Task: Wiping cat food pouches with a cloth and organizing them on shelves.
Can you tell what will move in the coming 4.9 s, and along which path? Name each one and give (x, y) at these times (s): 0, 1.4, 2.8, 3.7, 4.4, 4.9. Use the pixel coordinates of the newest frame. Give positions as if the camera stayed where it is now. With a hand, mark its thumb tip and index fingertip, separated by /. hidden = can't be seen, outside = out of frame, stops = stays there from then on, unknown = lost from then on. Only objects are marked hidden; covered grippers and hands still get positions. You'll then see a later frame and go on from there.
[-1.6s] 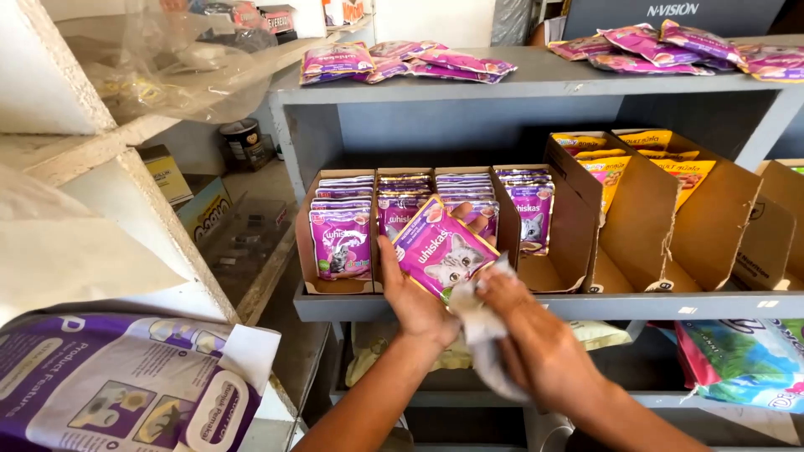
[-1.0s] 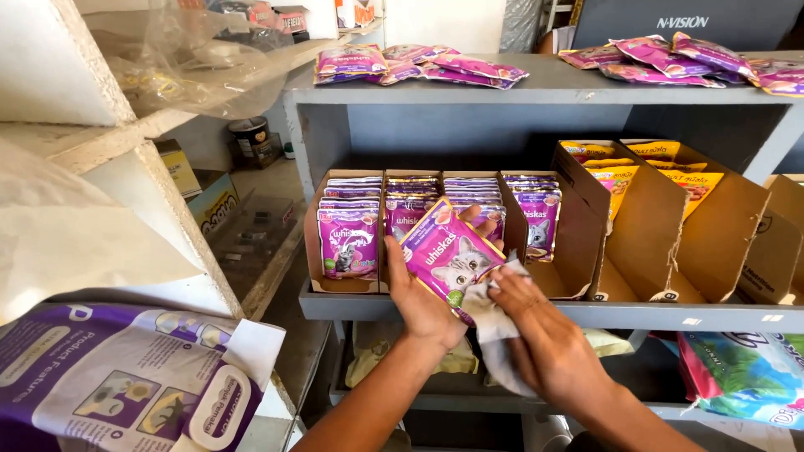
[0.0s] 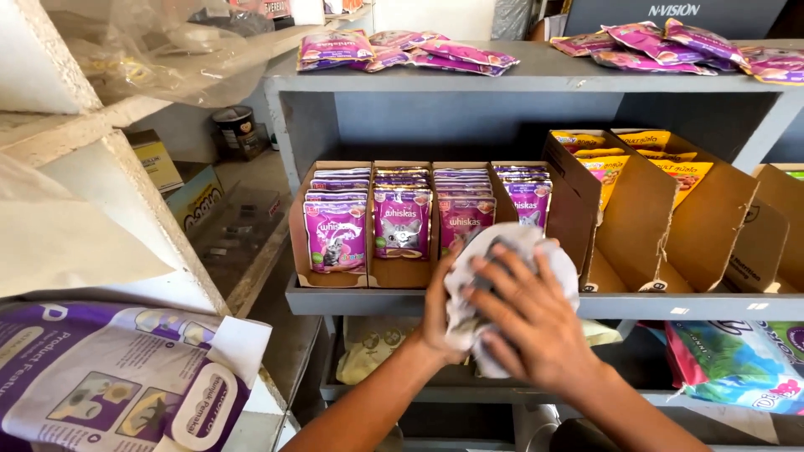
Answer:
purple Whiskas cat food pouch: hidden hidden (476, 260) (506, 247) (476, 263) (501, 261)
grey and striped wiping cloth: (509, 289) (503, 291) (489, 297) (527, 320) (605, 270) (506, 295)
left hand: (456, 243)/(526, 236) (453, 244)/(507, 235) (444, 235)/(497, 212) (477, 254)/(463, 192) (436, 237)/(480, 202) (462, 247)/(509, 233)
right hand: (481, 332)/(468, 293) (479, 332)/(471, 271) (468, 340)/(458, 285) (515, 294)/(507, 281) (606, 281)/(587, 247) (478, 334)/(475, 283)

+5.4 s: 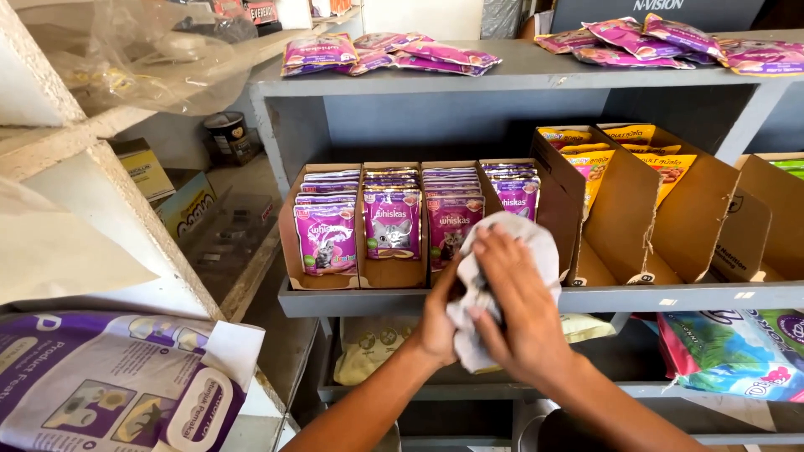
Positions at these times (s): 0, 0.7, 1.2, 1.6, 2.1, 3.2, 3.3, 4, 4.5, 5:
purple Whiskas cat food pouch: (485, 254) (480, 250) (465, 257) (470, 251) (440, 246) (426, 246) (430, 246) (452, 246) (507, 244) (518, 245)
grey and striped wiping cloth: (502, 284) (483, 295) (494, 275) (478, 293) (473, 299) (445, 331) (450, 321) (462, 298) (534, 307) (544, 308)
left hand: (457, 257)/(501, 244) (439, 249)/(483, 254) (430, 243)/(483, 235) (405, 237)/(482, 212) (393, 226)/(442, 187) (366, 231)/(411, 200) (362, 233)/(414, 211) (391, 247)/(444, 235) (379, 224)/(430, 195) (495, 415)/(481, 419)
right hand: (465, 313)/(470, 253) (455, 336)/(453, 270) (463, 309)/(464, 246) (455, 335)/(443, 275) (454, 335)/(442, 276) (433, 370)/(415, 310) (437, 365)/(421, 308) (431, 337)/(433, 267) (541, 259)/(536, 248) (566, 268)/(552, 252)

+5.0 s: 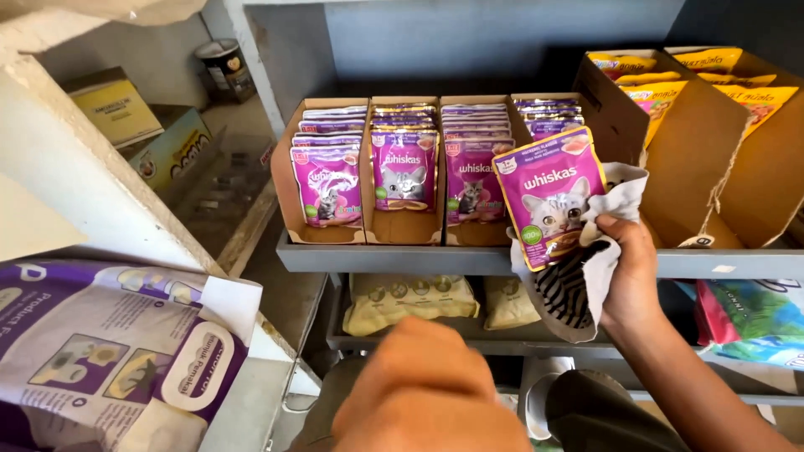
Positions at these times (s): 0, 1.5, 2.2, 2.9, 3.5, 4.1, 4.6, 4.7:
purple Whiskas cat food pouch: (554, 197) (410, 134) (405, 181) (402, 174) (408, 180) stops
grey and striped wiping cloth: (578, 270) (493, 328) (490, 343) (512, 336) (662, 309) (648, 348) (604, 348) (599, 343)
left hand: (536, 441)/(515, 445) (391, 131)/(395, 112) (407, 223)/(410, 223) (413, 227)/(417, 240) (610, 287)/(624, 241) (589, 343)/(604, 314) (551, 338)/(609, 303) (537, 326)/(607, 300)
right hand: (610, 225)/(594, 206) (475, 324)/(452, 288) (471, 337)/(443, 298) (498, 329)/(473, 283) (801, 264)/(695, 179) outside outside outside

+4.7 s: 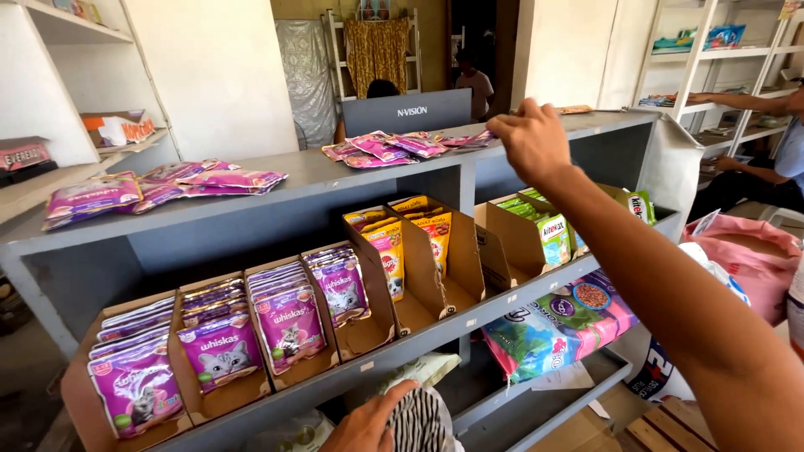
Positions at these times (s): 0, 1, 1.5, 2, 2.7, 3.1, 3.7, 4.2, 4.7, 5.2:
grey and striped wiping cloth: (421, 421) (381, 359) (370, 328) (293, 384) (318, 369) (319, 386) (321, 383) (315, 397) (316, 397) (309, 391)
purple Whiskas cat food pouch: (470, 138) (320, 351) (294, 358) (294, 359) (293, 361) (295, 362) (292, 366) (294, 363) (296, 359) (301, 361)
left hand: (377, 432)/(411, 383) (318, 361)/(324, 378) (287, 362)/(298, 366) (233, 372)/(298, 343) (257, 364)/(302, 353) (247, 370)/(302, 351) (236, 379)/(313, 358) (247, 374)/(321, 355) (255, 375)/(319, 345) (270, 380)/(340, 344)
right hand: (493, 128)/(496, 128) (385, 299)/(372, 289) (369, 318)/(371, 310) outside/(261, 413) (308, 407)/(276, 381) (307, 411)/(283, 374) (303, 416)/(282, 377) (300, 425)/(276, 389) (298, 441)/(279, 387) (300, 425)/(286, 374)

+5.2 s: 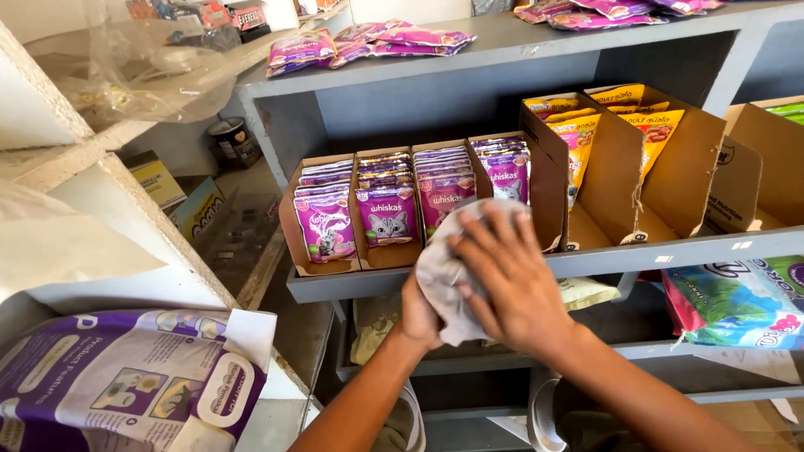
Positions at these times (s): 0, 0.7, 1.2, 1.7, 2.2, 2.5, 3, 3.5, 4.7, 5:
grey and striped wiping cloth: (467, 270) (464, 286) (468, 260) (452, 264) (460, 265) (459, 261) (457, 268) (462, 262) (465, 269) (448, 295)
purple Whiskas cat food pouch: (459, 241) (462, 245) (470, 219) (471, 232) (472, 227) (480, 225) (456, 232) (450, 236) (460, 232) (418, 225)
left hand: (432, 249)/(503, 234) (419, 249)/(471, 232) (432, 218)/(487, 206) (426, 233)/(460, 228) (432, 229)/(500, 222) (417, 234)/(481, 229) (402, 231)/(455, 225) (391, 232)/(450, 226) (407, 227)/(477, 213) (346, 213)/(403, 176)
right hand: (454, 297)/(448, 247) (452, 305)/(437, 265) (450, 293)/(425, 265) (442, 297)/(422, 264) (448, 297)/(429, 261) (446, 290)/(437, 249) (456, 289)/(450, 241) (461, 287)/(457, 239) (454, 296)/(450, 243) (449, 323)/(429, 287)

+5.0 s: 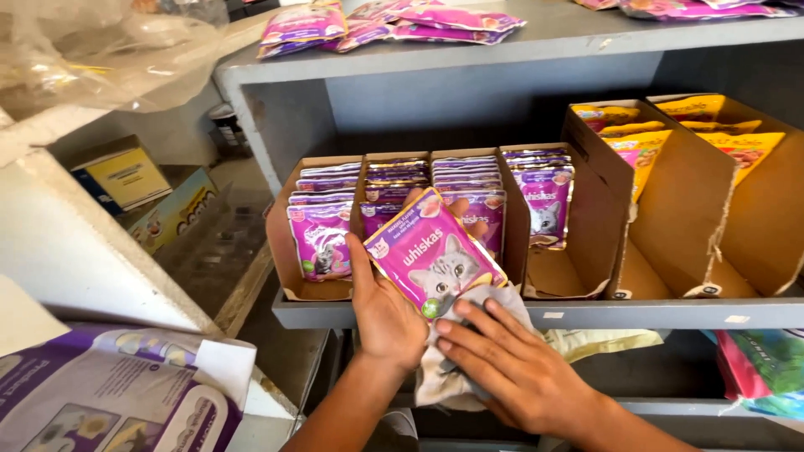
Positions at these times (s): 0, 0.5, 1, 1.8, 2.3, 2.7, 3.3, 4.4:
grey and striped wiping cloth: (467, 349) (625, 308) (458, 361) (466, 329) (458, 340) (454, 337) (449, 354) (462, 347)
purple Whiskas cat food pouch: (436, 260) (453, 292) (447, 277) (506, 265) (482, 281) (468, 280) (430, 281) (404, 281)
left hand: (347, 239)/(421, 197) (394, 243)/(468, 202) (400, 251)/(453, 216) (453, 273)/(496, 257) (442, 276)/(520, 249) (444, 267)/(514, 236) (364, 287)/(462, 208) (325, 255)/(406, 187)
right hand: (465, 383)/(444, 338) (625, 347)/(654, 269) (452, 407)/(419, 363) (457, 369)/(450, 308) (448, 381)/(437, 319) (443, 390)/(428, 326) (440, 390)/(441, 321) (448, 382)/(450, 321)

